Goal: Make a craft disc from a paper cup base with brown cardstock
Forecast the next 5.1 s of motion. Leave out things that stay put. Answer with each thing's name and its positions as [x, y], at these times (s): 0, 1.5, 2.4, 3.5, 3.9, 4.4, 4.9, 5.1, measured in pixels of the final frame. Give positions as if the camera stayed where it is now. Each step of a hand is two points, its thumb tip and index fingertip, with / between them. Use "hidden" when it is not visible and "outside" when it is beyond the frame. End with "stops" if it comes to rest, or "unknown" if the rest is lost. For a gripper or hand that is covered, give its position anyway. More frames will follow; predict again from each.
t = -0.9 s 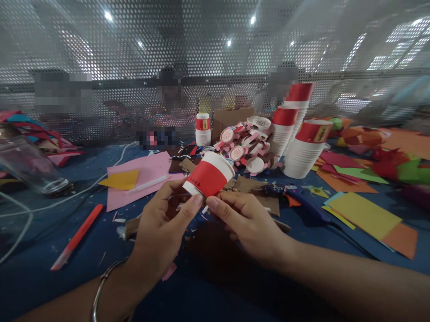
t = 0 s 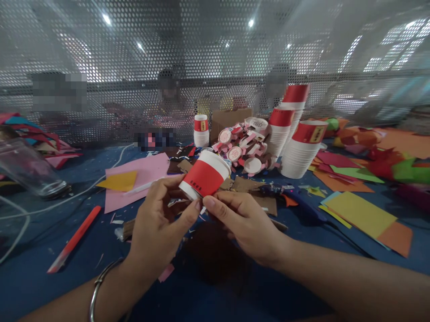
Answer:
left hand: [202, 197]/[190, 180] [202, 194]/[197, 178] [198, 188]/[196, 174] [201, 194]/[200, 181] [202, 195]/[201, 181] [200, 195]/[197, 179] [205, 205]/[192, 182] [205, 200]/[194, 181]

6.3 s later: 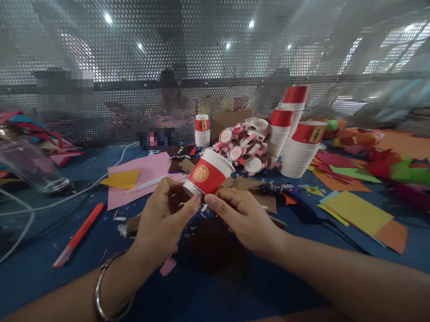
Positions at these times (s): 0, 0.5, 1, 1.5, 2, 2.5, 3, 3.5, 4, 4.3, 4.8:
red and white paper cup: [209, 174] [193, 167] [209, 172] [206, 170] [204, 169] [206, 174] [210, 174] [210, 174] [209, 179] stops
left hand: [207, 194]/[192, 189] [205, 192]/[187, 193] [207, 199]/[186, 187] [203, 194]/[182, 183] [197, 197]/[180, 181] [205, 200]/[185, 184] [207, 197]/[184, 188] [198, 186]/[187, 179] [197, 187]/[189, 183] stops
right hand: [204, 196]/[217, 217] [205, 194]/[221, 215] [205, 194]/[223, 214] [205, 193]/[219, 214] [205, 190]/[218, 214] [205, 189]/[218, 213] [205, 190]/[213, 211] [204, 188]/[215, 210] [202, 192]/[196, 200] [201, 196]/[191, 194] [201, 194]/[195, 201]

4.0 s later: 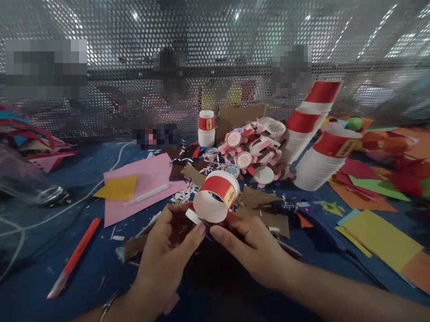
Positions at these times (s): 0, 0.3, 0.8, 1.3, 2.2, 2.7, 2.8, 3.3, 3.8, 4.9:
red and white paper cup: [216, 196] [216, 198] [216, 199] [216, 199] [220, 169] stops
white paper cup base: [194, 217] [194, 218] [193, 217] [195, 218] [196, 219] [206, 225] [209, 230] [213, 254] stops
small dark scissors: [214, 227] [212, 228] [210, 229] [212, 228] [216, 220] [230, 206] [230, 206] [233, 205] [229, 209] [237, 219]
left hand: [204, 219]/[194, 208] [206, 220]/[195, 210] [206, 222]/[195, 209] [206, 222]/[195, 209] [204, 221]/[195, 209] [205, 222]/[206, 206] [211, 230]/[210, 210] [202, 254]/[213, 245] [158, 183]/[159, 184] [178, 278]/[178, 224]
right hand: [211, 229]/[203, 232] [210, 232]/[197, 225] [210, 230]/[202, 232] [211, 230]/[200, 230] [216, 222]/[227, 242] [223, 208]/[225, 222] [223, 209]/[224, 222] [226, 205]/[229, 217] [222, 216]/[231, 223] [220, 221]/[230, 223]

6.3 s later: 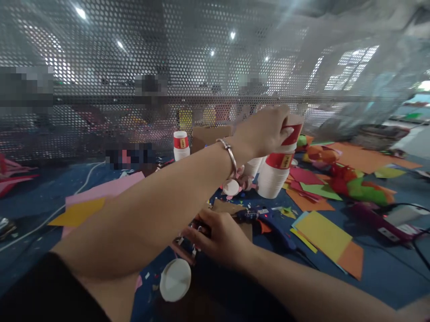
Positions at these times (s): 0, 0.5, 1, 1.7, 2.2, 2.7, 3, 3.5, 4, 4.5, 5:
red and white paper cup: [290, 132] [285, 158] stops
red and white paper cup: [181, 142] [181, 142] [181, 142] [182, 135] [183, 157] [186, 199] [188, 205] [177, 199] [182, 199] stops
small dark scissors: [200, 227] [201, 229] [197, 230] [198, 230] [207, 215] [216, 207] [215, 211] [213, 206] [190, 229] [187, 235] [190, 236]
left hand: [284, 132]/[284, 130] [292, 155]/[291, 147] [192, 130]/[190, 124] [187, 128]/[183, 122] unknown
right hand: [186, 231]/[195, 234] [186, 233]/[193, 237] [183, 235]/[194, 235] [183, 236]/[193, 235] [192, 215]/[200, 225] [202, 205]/[206, 208] [198, 210]/[205, 213] [200, 208]/[204, 206] [183, 223]/[191, 241] [180, 222]/[187, 243] [184, 221]/[188, 245]

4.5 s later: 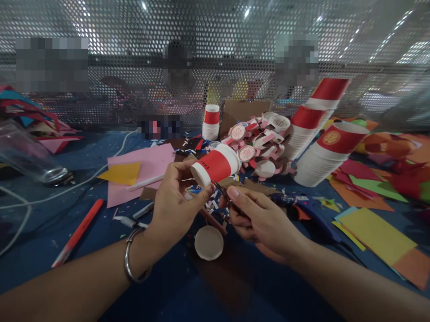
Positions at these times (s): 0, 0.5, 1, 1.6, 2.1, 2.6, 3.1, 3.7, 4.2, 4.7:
red and white paper cup: [216, 166] [217, 169] [216, 168] [227, 171] [227, 174] [229, 173] stops
small dark scissors: [230, 199] [231, 201] [232, 200] [238, 203] [235, 201] [233, 204] [233, 205] stops
left hand: [213, 186]/[197, 166] [213, 187]/[201, 163] [213, 188]/[199, 167] [222, 193]/[208, 175] [224, 189]/[208, 180] [226, 195]/[212, 181] [225, 195]/[212, 181] [219, 183]/[214, 172] [221, 190]/[216, 176] [223, 194]/[216, 177]

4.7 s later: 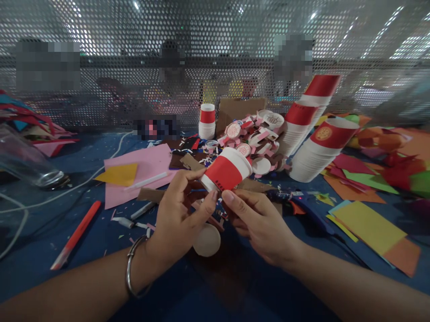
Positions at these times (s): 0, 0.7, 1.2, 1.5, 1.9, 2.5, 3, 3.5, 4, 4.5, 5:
left hand: [217, 192]/[210, 176] [219, 200]/[212, 175] [218, 187]/[215, 168] [219, 191]/[214, 164] [220, 196]/[215, 167] [224, 197]/[216, 169] [221, 203]/[216, 172] [222, 201]/[215, 171] [225, 199]/[217, 173] [220, 195]/[217, 167] [222, 194]/[211, 176]
right hand: [222, 190]/[224, 213] [222, 189]/[230, 211] [222, 188]/[227, 208] [225, 192]/[228, 216] [224, 191]/[228, 213] [225, 193]/[230, 216] [225, 197]/[228, 218] [222, 194]/[228, 214] [223, 195]/[237, 215] [224, 193]/[234, 213] [223, 192]/[232, 213]

